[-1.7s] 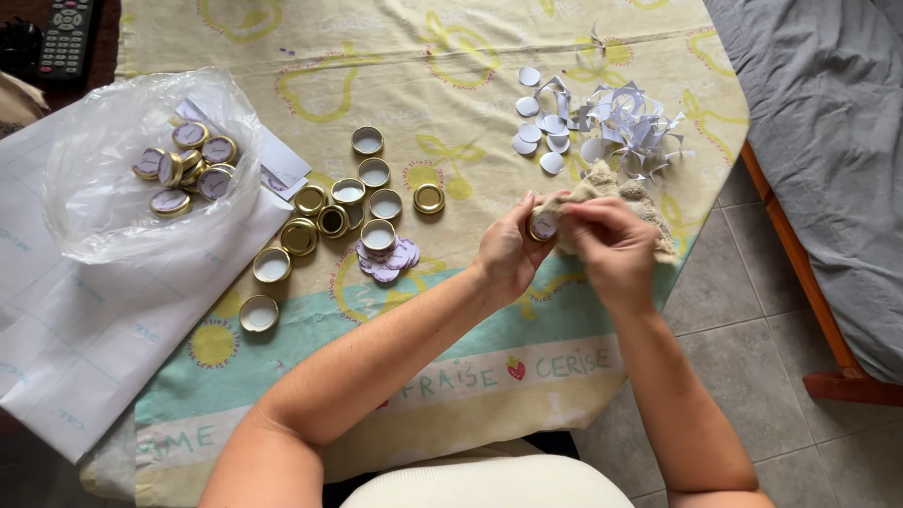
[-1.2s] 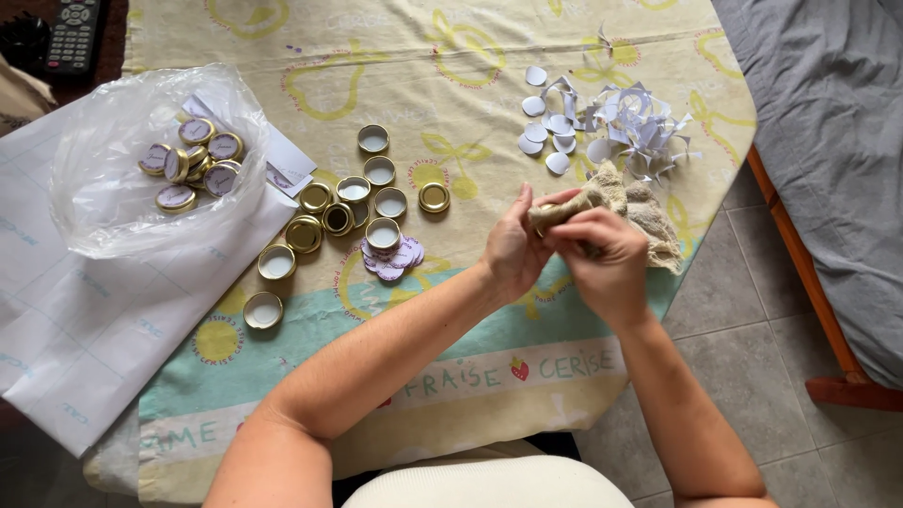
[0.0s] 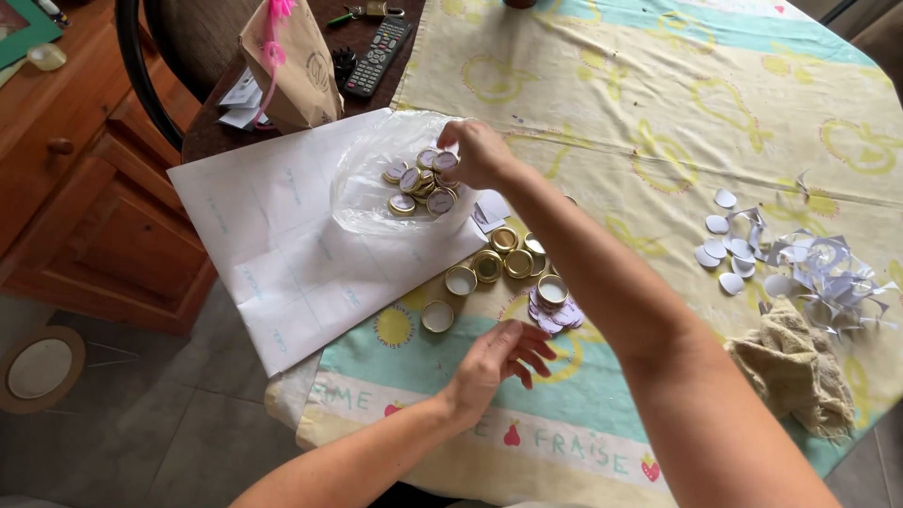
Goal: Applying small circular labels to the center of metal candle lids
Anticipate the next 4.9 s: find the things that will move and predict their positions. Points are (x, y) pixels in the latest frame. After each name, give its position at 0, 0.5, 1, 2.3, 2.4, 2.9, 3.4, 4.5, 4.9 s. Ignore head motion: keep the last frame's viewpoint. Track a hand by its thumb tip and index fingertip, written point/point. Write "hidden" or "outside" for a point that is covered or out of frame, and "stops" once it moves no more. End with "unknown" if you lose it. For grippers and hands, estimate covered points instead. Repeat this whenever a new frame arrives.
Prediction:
gold metal lid: (437, 316) (442, 319) (580, 437) hidden hidden hidden (598, 430) (584, 437) (584, 437)
left hand: (518, 324)/(550, 340) (458, 335)/(451, 310) (594, 421)/(588, 416) (717, 417)/(704, 383) (717, 417)/(694, 380) (713, 417)/(701, 382) (594, 452)/(599, 416) (552, 320)/(554, 321) (597, 346)/(609, 311)
right hand: (441, 181)/(440, 147) (629, 312)/(631, 305) (575, 323)/(577, 322) (724, 431)/(732, 387) (729, 447)/(735, 397) (726, 442)/(727, 394) (721, 398)/(719, 383) (573, 333)/(582, 318) (606, 326)/(596, 341)

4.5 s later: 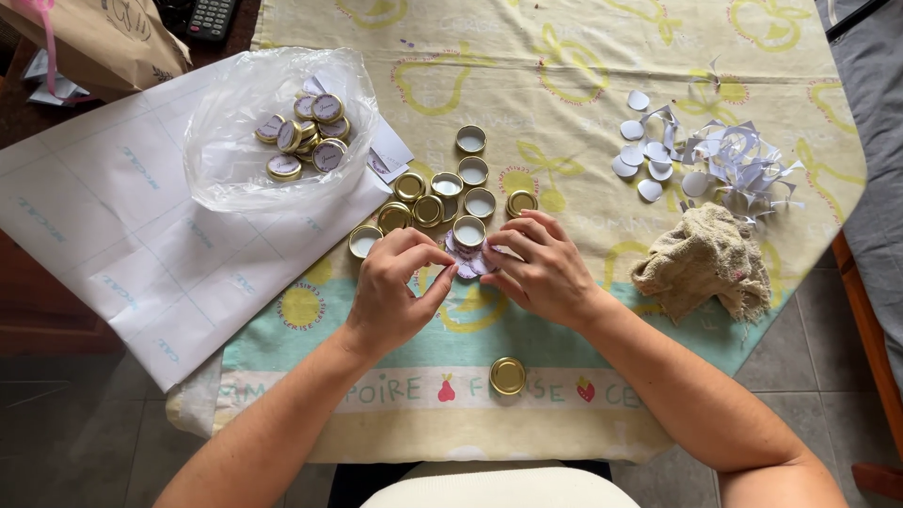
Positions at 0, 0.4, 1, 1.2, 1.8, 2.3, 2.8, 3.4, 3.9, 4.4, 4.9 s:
round purple label: hidden (498, 270) (521, 292) stops
left hand: (453, 265)/(453, 265) (494, 285)/(504, 244) (506, 309)/(523, 270) (510, 315)/(522, 275) (508, 315)/(522, 278) stops
right hand: (480, 273)/(489, 255) (507, 260)/(500, 278) (525, 303)/(528, 295) (532, 308)/(527, 300) (530, 309)/(527, 302) (530, 311)/(527, 302) stops

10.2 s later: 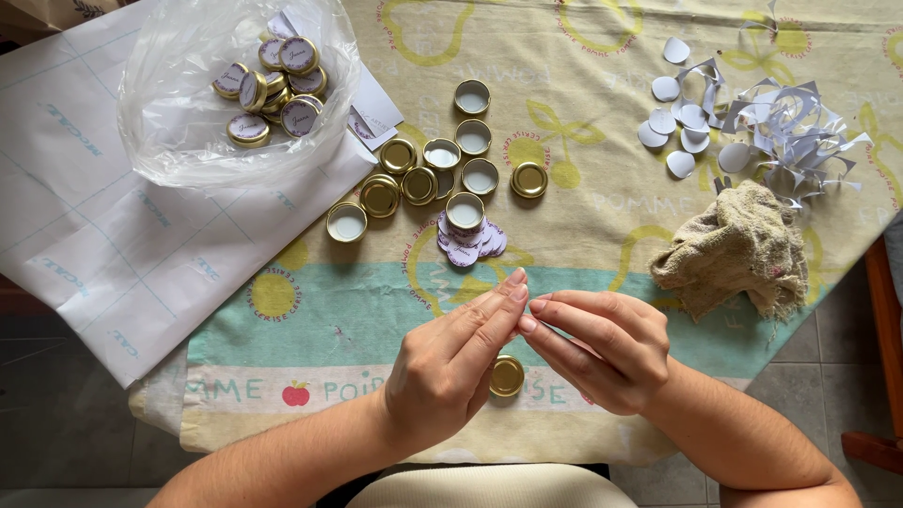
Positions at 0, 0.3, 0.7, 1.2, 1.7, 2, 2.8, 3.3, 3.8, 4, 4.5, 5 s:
round purple label: (525, 310) (524, 309) (524, 310) (523, 310) (512, 301) (518, 305) (515, 319) (512, 328) (509, 253) (510, 266) (516, 314) (513, 372)
left hand: (496, 336)/(521, 295) (500, 339)/(520, 294) (495, 331)/(520, 294) (493, 331)/(519, 294) (509, 321)/(510, 306) (516, 324)/(514, 312) (507, 306)/(516, 326) (517, 323)/(530, 341) (510, 279)/(506, 275) (504, 285)/(496, 280) (502, 327)/(501, 324) (507, 422)/(487, 374)
right hand: (536, 331)/(526, 322) (538, 329)/(527, 320) (540, 327)/(526, 320) (535, 326)/(526, 317) (532, 316)/(525, 310) (548, 337)/(522, 317) (540, 284)/(553, 285) (519, 323)/(523, 318) (526, 264)/(521, 265) (532, 263)/(537, 246) (530, 300)/(542, 308) (523, 359)/(537, 371)

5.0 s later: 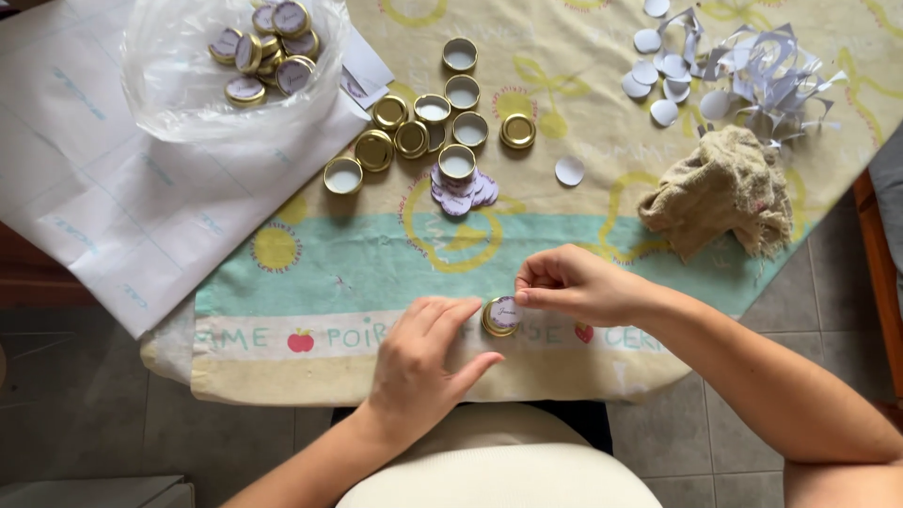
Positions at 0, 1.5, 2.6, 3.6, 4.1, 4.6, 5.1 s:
left hand: (499, 352)/(478, 305) (488, 329)/(498, 327) (491, 337)/(485, 294) (496, 340)/(479, 272) stops
right hand: (514, 297)/(529, 309) (508, 304)/(521, 310) (542, 303)/(515, 297) (517, 339)/(496, 319) (515, 337)/(499, 326) (530, 334)/(499, 326) (528, 339)/(499, 326)

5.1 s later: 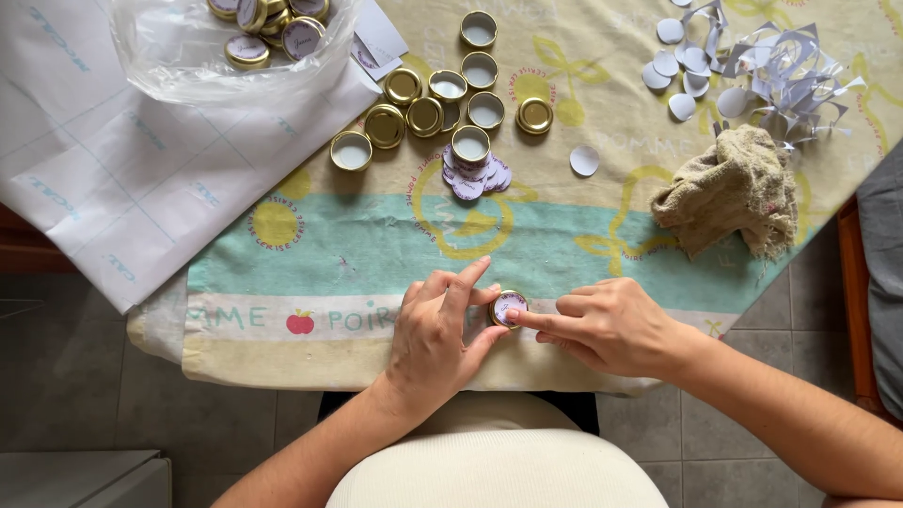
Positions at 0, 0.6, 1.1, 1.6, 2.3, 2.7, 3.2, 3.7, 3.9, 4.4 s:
right hand: (538, 331)/(509, 317) (530, 330)/(504, 316) (535, 333)/(508, 320) (520, 340)/(507, 326) (540, 314)/(511, 301) (548, 319)/(522, 300) (549, 323)/(523, 305) (542, 335)/(528, 324) (541, 334)/(529, 323) (538, 318)/(536, 324)

